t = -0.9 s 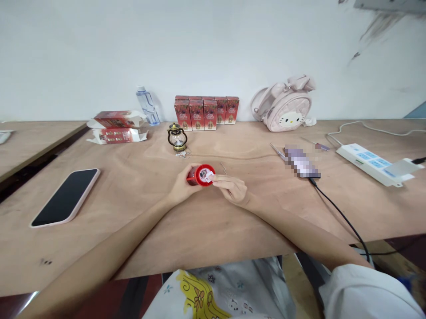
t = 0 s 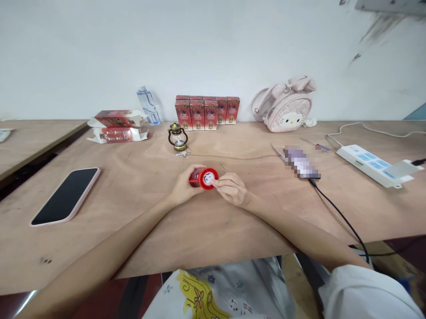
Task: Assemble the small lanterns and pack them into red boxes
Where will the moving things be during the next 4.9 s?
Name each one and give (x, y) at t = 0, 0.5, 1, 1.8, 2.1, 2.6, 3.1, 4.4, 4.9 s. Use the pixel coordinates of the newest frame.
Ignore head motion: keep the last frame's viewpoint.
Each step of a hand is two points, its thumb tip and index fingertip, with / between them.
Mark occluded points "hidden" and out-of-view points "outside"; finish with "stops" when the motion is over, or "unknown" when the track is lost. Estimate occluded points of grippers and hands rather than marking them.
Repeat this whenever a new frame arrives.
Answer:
right hand: (217, 188)/(215, 193) (215, 189)/(213, 194) (215, 191)/(212, 196) (214, 191)/(211, 194) (216, 190)/(213, 194) (215, 191)/(214, 195) (213, 187)/(208, 188) (209, 188)/(210, 178) (209, 187)/(215, 182)

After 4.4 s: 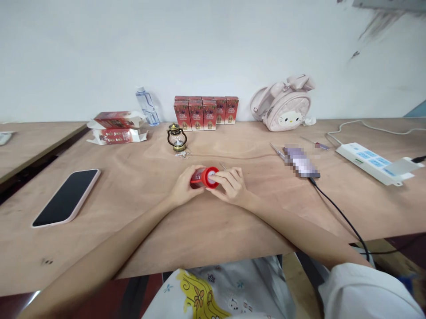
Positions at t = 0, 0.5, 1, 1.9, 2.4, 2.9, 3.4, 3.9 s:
right hand: (209, 188)/(209, 178) (208, 187)/(215, 182) (212, 180)/(216, 171) (210, 181)/(219, 175) (211, 181)/(219, 175) (220, 172)/(218, 173) (221, 172)/(218, 174) (214, 183)/(214, 183)

